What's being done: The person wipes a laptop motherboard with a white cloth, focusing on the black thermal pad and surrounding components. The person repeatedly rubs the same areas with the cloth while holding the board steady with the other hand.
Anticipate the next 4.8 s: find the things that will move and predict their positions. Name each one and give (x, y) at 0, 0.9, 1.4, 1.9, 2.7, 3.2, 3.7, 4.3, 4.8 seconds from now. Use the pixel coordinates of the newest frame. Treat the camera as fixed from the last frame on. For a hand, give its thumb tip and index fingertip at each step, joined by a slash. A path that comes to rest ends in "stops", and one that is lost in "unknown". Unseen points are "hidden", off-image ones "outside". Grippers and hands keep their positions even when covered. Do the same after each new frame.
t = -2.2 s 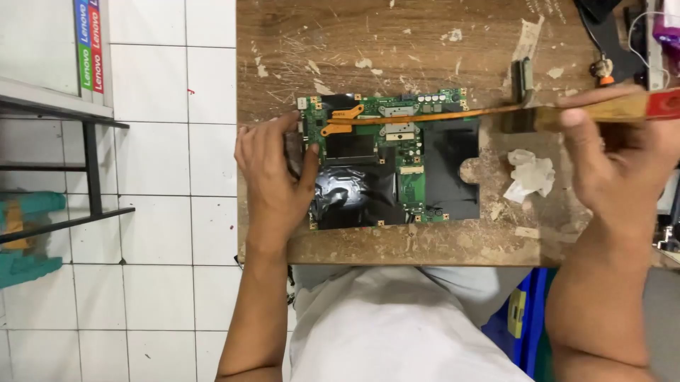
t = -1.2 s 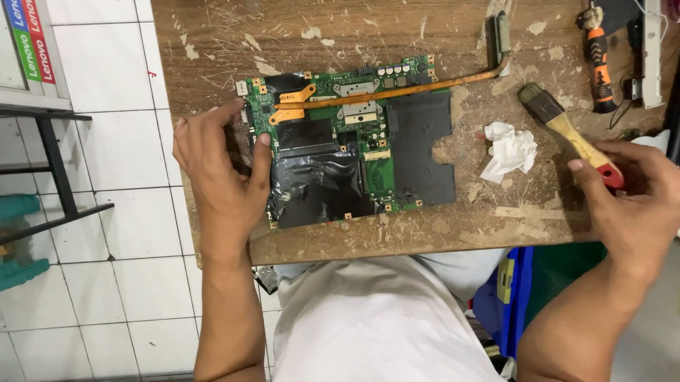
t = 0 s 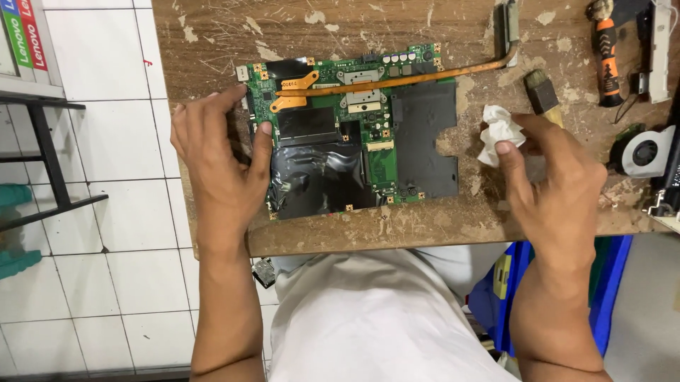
crumpled white cloth: (499, 133) (492, 138) (356, 199) (388, 224) (359, 195) (362, 197) (349, 200) (337, 146) (343, 147)
right hand: (503, 138)/(517, 120) (507, 135)/(492, 116) (366, 204)/(364, 204) (394, 233)/(393, 230) (362, 212)/(352, 206) (361, 217)/(357, 211) (351, 223)/(344, 213) (342, 156)/(339, 158) (368, 147)/(345, 153)

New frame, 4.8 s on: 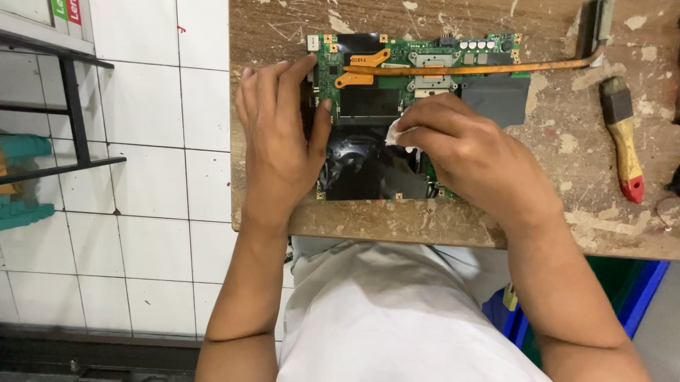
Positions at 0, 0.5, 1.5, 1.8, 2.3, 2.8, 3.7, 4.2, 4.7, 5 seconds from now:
crumpled white cloth: (396, 134) (342, 151) (367, 150) (342, 132) (380, 134) (391, 139) (395, 214) (411, 207) (392, 185) (390, 161)
right hand: (427, 136)/(403, 139) (345, 174)/(335, 165) (387, 174)/(366, 170) (340, 162)/(335, 170) (408, 157)/(383, 153) (439, 156)/(409, 158) (393, 237)/(395, 239) (420, 227)/(414, 221) (407, 202)/(399, 204) (412, 176)/(395, 179)

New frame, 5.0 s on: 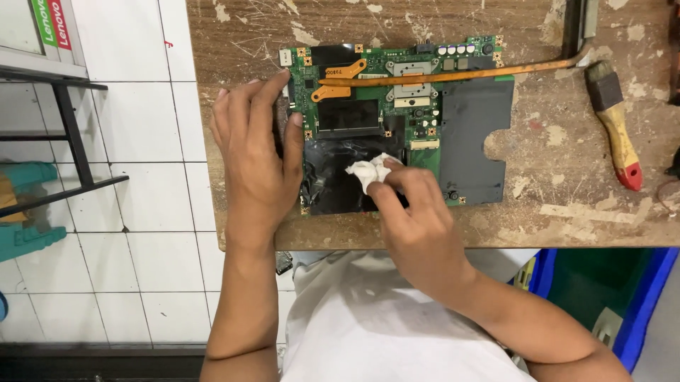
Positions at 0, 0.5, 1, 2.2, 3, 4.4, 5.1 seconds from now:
crumpled white cloth: (371, 171) (365, 201) (482, 180) (445, 175) (474, 198) (510, 175) (443, 194)
right hand: (395, 185)/(377, 190) (400, 223)/(379, 221) (499, 186)/(492, 174) (456, 174)/(446, 168) (491, 195)/(475, 190) (528, 175)/(499, 189) (459, 198)/(446, 198)

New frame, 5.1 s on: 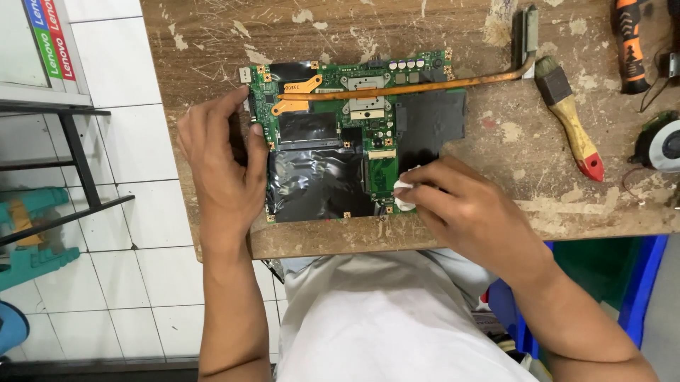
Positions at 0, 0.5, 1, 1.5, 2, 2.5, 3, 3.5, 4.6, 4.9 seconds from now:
crumpled white cloth: (404, 195) (405, 183) (441, 195) (440, 119) (433, 118) (441, 194) (401, 166) (422, 190) (433, 184) (408, 166)
right hand: (419, 199)/(406, 199) (410, 188)/(409, 192) (451, 203)/(443, 202) (453, 125)/(444, 122) (445, 121)/(431, 117) (452, 204)/(443, 202) (410, 168)/(402, 173) (430, 195)/(422, 199) (439, 188)/(434, 189) (418, 169)/(407, 170)

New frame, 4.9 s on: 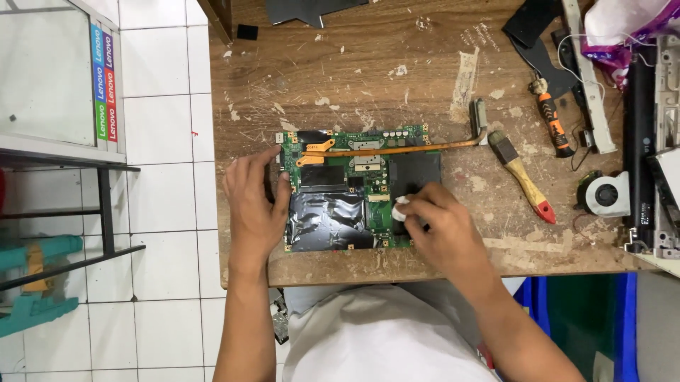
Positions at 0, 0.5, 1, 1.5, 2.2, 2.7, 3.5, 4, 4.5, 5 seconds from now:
crumpled white cloth: (401, 209) (421, 214) (417, 219) (423, 207) (412, 224) (417, 225) (412, 235) (395, 217) (317, 233) (325, 182)
left hand: (281, 174)/(278, 148) (283, 174)/(279, 149) (282, 174)/(278, 148) (283, 174)/(279, 148) (283, 175)/(279, 149) (283, 176)/(280, 150) (287, 178)/(284, 153) (279, 185)/(271, 157) (286, 204)/(278, 182) (286, 202)/(279, 180)
right hand: (409, 211)/(400, 212) (427, 216)/(421, 216) (422, 221)/(415, 222) (432, 208)/(420, 211) (421, 220)/(413, 229) (422, 227)/(415, 232) (425, 231)/(406, 227) (405, 214)/(395, 218) (324, 234)/(312, 242) (333, 183)/(322, 191)

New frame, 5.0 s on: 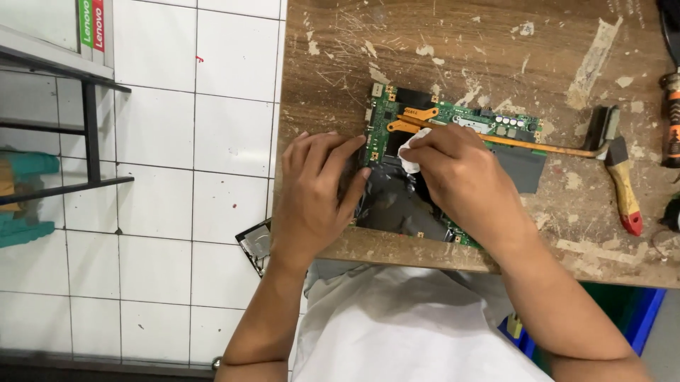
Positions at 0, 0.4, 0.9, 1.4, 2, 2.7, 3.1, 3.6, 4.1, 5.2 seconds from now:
crumpled white cloth: (412, 151) (412, 153) (402, 149) (422, 162) (400, 203) (487, 192) (512, 186) (507, 217) (529, 236) (533, 202)
right hand: (421, 154)/(407, 161) (420, 155)/(409, 159) (411, 150)/(401, 158) (428, 163)/(418, 166) (404, 208)/(398, 215) (483, 196)/(481, 199) (521, 186)/(512, 190) (513, 216)/(509, 224) (529, 230)/(533, 242) (536, 200)/(529, 208)

